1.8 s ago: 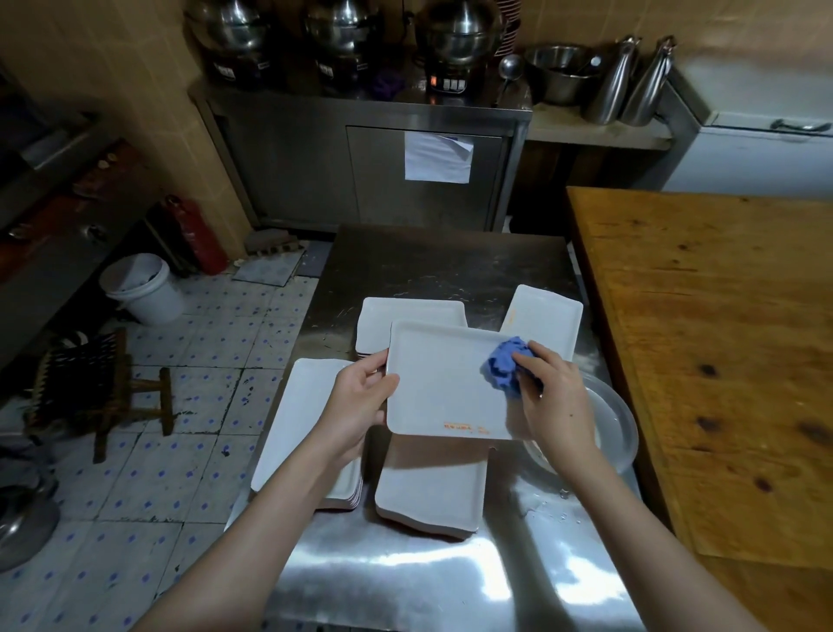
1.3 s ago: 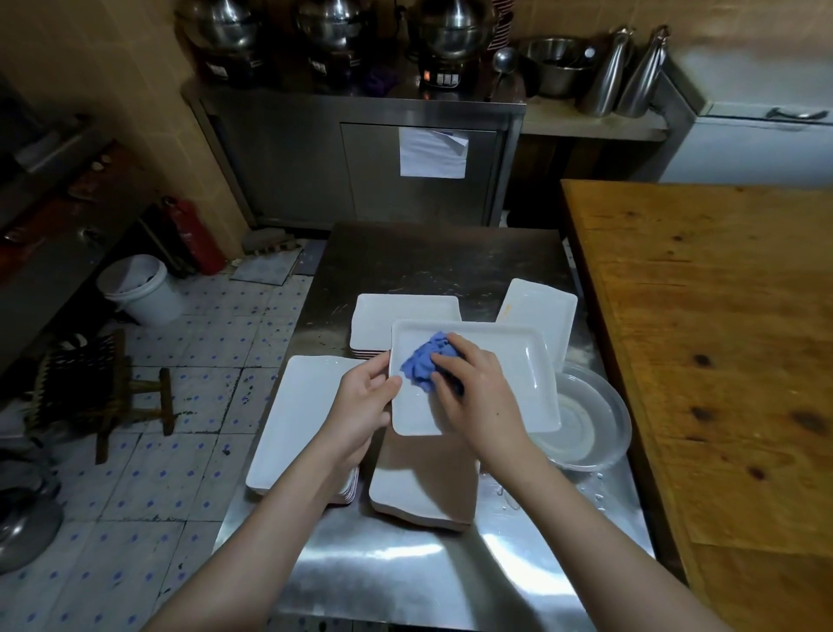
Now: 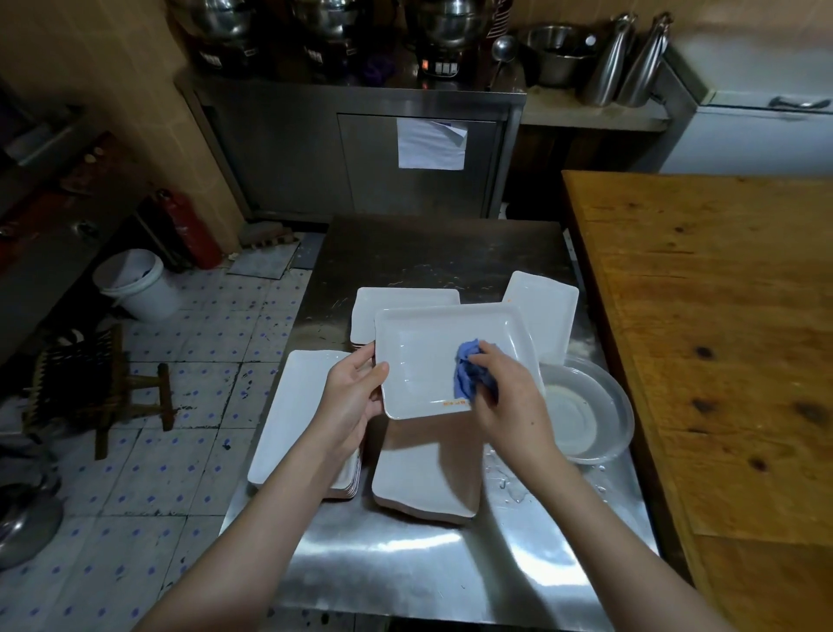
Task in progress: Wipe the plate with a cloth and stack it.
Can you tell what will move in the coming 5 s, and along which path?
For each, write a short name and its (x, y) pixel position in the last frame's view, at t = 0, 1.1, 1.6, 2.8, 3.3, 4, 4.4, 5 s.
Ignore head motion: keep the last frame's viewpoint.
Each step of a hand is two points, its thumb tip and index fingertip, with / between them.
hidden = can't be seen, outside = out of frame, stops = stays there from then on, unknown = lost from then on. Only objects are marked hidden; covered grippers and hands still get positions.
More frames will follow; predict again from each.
blue cloth: (471, 370) (415, 378) (474, 350) (483, 355) (508, 362) (595, 384) (604, 388) (608, 388)
white rectangular plate: (457, 360) (465, 355) (447, 337) (407, 316) stops
left hand: (389, 364)/(395, 343) (396, 354)/(404, 336) (386, 334)/(389, 313) (351, 305)/(358, 295) (396, 311)/(395, 301) (500, 349)/(501, 350) (515, 348)/(509, 349) (497, 341)/(503, 337)
right hand: (482, 389)/(468, 368) (413, 390)/(416, 358) (479, 363)/(482, 338) (484, 362)/(488, 342) (508, 368)/(514, 348) (592, 389)/(606, 369) (600, 394)/(614, 373) (603, 395)/(618, 372)

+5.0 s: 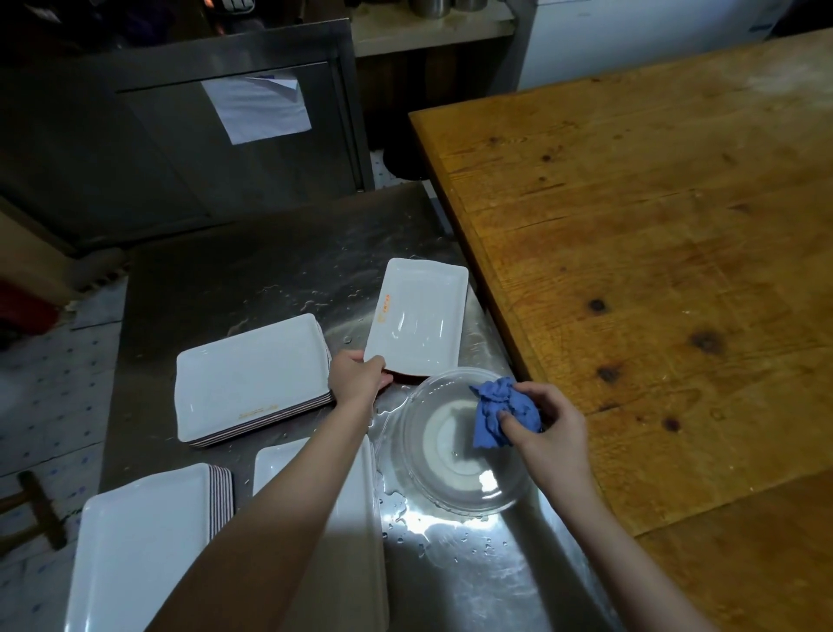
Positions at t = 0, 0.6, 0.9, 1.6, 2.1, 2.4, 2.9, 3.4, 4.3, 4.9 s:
blue cloth: (504, 412) (497, 414) (495, 415) (501, 417) (457, 426) (409, 449) (270, 476) (340, 434) (338, 441) (228, 538)
white rectangular plate: (418, 317) (401, 313) (397, 308) (386, 319) (354, 375) (333, 426) (325, 505) (298, 517) (290, 520) (307, 500)
left hand: (377, 367)/(382, 361) (377, 356)/(365, 342) (387, 348)/(350, 330) (336, 359)/(324, 326) (281, 392)/(264, 361) (261, 437)/(242, 389) (265, 520)/(234, 449) (225, 547)/(197, 462) (205, 557)/(181, 483) (204, 546)/(188, 479)
right hand: (501, 417)/(510, 392) (495, 420)/(502, 396) (493, 422)/(501, 397) (500, 425)/(506, 399) (456, 431)/(461, 406) (409, 453)/(410, 428) (282, 480)/(259, 457) (350, 452)/(343, 421) (352, 456)/(337, 419) (258, 551)/(234, 512)

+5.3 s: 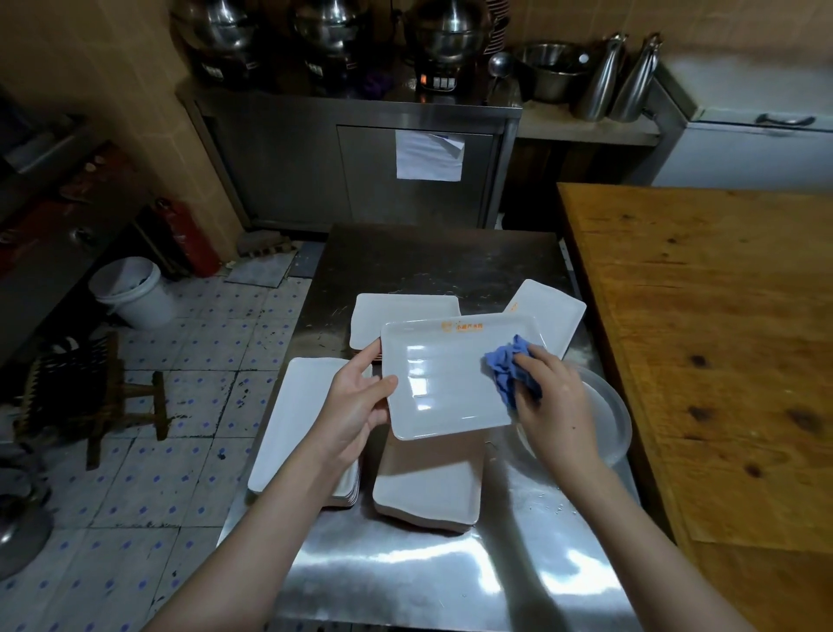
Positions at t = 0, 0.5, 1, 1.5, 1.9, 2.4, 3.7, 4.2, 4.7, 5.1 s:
blue cloth: (512, 369) (423, 394) (502, 383) (455, 395) (507, 392) (461, 394) (476, 333) (484, 343) (507, 354) (577, 372)
white rectangular plate: (465, 375) (470, 368) (468, 370) (472, 375) (469, 377) (476, 376) (399, 319) (400, 320) stops
left hand: (401, 377)/(392, 337) (397, 372)/(395, 335) (403, 369)/(395, 331) (403, 373)/(404, 340) (403, 372)/(399, 338) (407, 373)/(406, 340) (352, 309)/(346, 289) (350, 310)/(345, 295) (399, 314)/(397, 303) (482, 340)/(485, 326)
right hand: (519, 388)/(516, 358) (441, 418)/(430, 391) (513, 411)/(505, 380) (460, 415)/(456, 406) (508, 408)/(502, 398) (467, 410)/(461, 385) (473, 336)/(470, 318) (484, 351)/(479, 327) (505, 360)/(504, 339) (571, 376)/(575, 354)

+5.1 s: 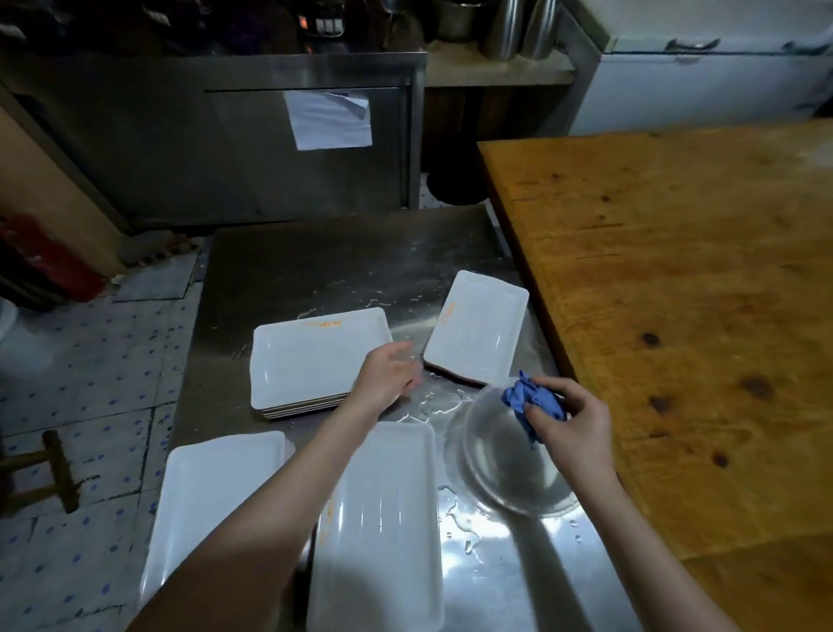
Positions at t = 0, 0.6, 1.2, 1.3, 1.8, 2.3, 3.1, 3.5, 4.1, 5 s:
blue cloth: (532, 403) (589, 424) (582, 415) (583, 415) (603, 420) (579, 432) (424, 426) (460, 402) (370, 431) (368, 462)
white rectangular plate: (476, 327) (478, 326) (462, 329) (460, 328) (456, 317) (455, 381) (460, 481) (426, 482) (431, 496) (414, 478)
left hand: (417, 371)/(417, 351) (465, 367)/(429, 347) (427, 363)/(408, 348) (424, 363)/(406, 341) (413, 348)/(386, 317) (387, 375)/(370, 336) (392, 461)/(380, 408) (342, 473)/(321, 407) (338, 482)/(336, 423) (314, 472)/(307, 418)
right hand: (525, 407)/(527, 381) (581, 433)/(586, 405) (572, 421)/(579, 394) (574, 422)/(580, 395) (590, 427)/(600, 400) (571, 436)/(574, 408) (426, 441)/(417, 407) (463, 416)/(452, 391) (394, 453)/(362, 432) (384, 490)/(358, 451)

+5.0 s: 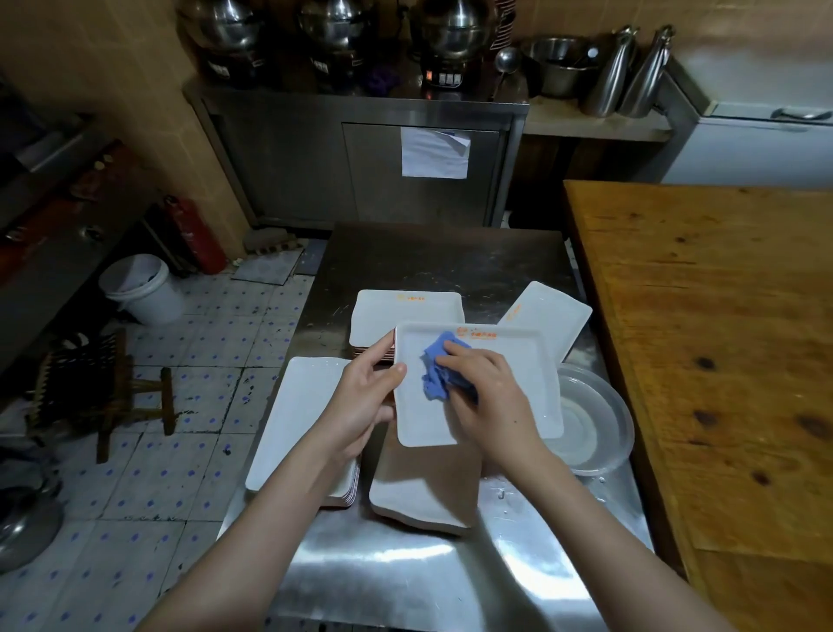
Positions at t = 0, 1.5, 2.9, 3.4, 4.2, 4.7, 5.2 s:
blue cloth: (445, 366) (438, 400) (511, 377) (421, 403) (445, 363) (407, 339) (486, 343)
white rectangular plate: (476, 383) (484, 376) (466, 380) (475, 369) (445, 348) (422, 324) (412, 317)
left hand: (407, 363)/(409, 326) (411, 361)/(412, 335) (398, 364)/(396, 334) (396, 363)/(403, 339) (378, 338)/(378, 317) (363, 310)/(361, 296) (358, 299)/(359, 290)
right hand: (452, 390)/(440, 356) (443, 421)/(429, 396) (522, 396)/(515, 368) (431, 420)/(417, 394) (445, 381)/(445, 359) (416, 357)/(408, 339) (486, 356)/(480, 337)

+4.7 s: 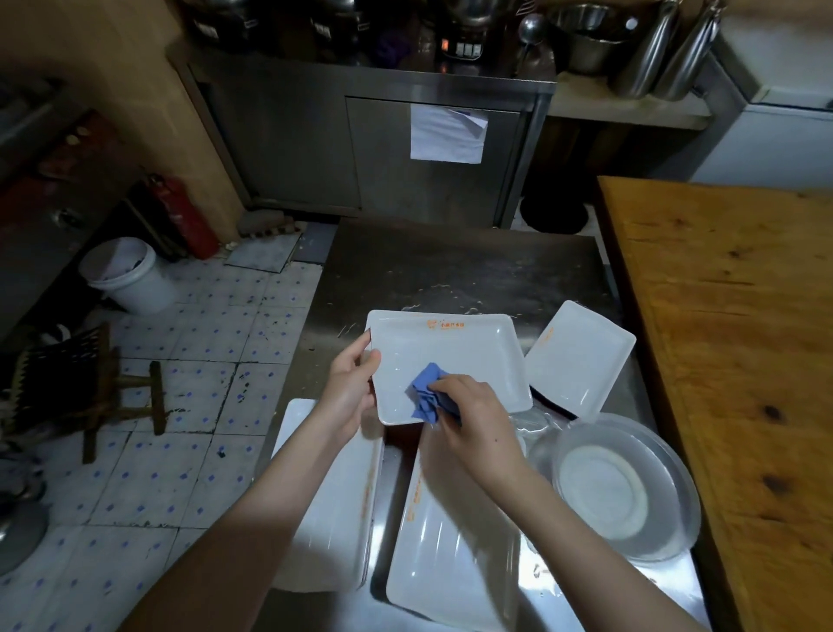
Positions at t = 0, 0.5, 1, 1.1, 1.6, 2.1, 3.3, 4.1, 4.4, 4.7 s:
blue cloth: (432, 392) (525, 394) (541, 408) (547, 413) (654, 461) (707, 481) (719, 474) (654, 472) (586, 469) (525, 438)
white rectangular plate: (448, 366) (431, 349) stops
white rectangular plate: (578, 358) (578, 358) (578, 358) (578, 358) (578, 358) (584, 358) (579, 347) (575, 418) (571, 470) (584, 509)
left hand: (377, 351)/(375, 329) (369, 328)/(369, 314) (382, 341)/(376, 328) (401, 345)/(396, 333) (521, 395)/(520, 385) (544, 402)/(550, 403) (533, 371)/(513, 331) (512, 429)/(503, 361) (501, 483)/(507, 403) (496, 515)/(503, 428)
right hand: (443, 415)/(433, 391) (524, 409)/(519, 387) (537, 422)/(536, 400) (544, 427)/(543, 406) (649, 473)/(655, 448) (698, 493)/(711, 469) (711, 487)/(725, 462) (651, 489)/(657, 461) (584, 483)/(591, 458) (528, 463)/(522, 427)

